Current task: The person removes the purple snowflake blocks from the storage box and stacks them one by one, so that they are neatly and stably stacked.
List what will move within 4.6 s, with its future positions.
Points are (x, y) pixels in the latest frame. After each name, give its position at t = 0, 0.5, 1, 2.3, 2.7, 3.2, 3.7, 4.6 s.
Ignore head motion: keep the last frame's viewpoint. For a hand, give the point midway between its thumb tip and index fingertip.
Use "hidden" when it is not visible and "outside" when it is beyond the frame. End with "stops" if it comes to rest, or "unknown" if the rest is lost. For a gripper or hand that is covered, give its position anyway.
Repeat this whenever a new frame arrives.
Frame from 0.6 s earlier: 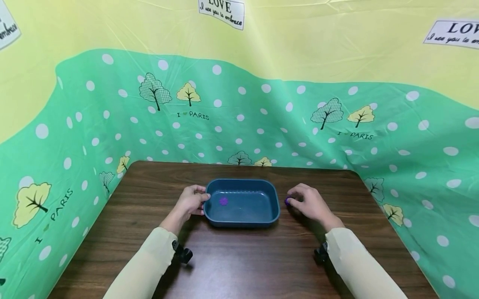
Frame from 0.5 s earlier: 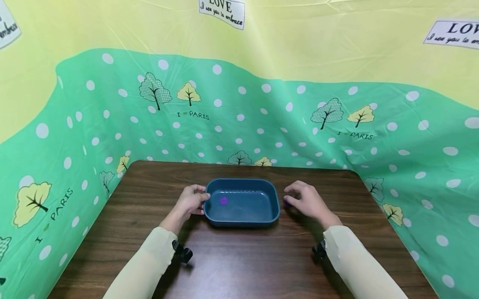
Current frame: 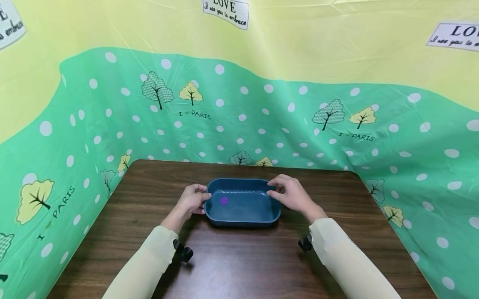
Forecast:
purple snowflake block: (224, 201) (224, 201) (224, 201) (225, 202) (226, 202) (231, 200) (246, 197) (268, 192)
right hand: (275, 190) (255, 192) (236, 200) (230, 205) (230, 204) (235, 202) (250, 199) (273, 194)

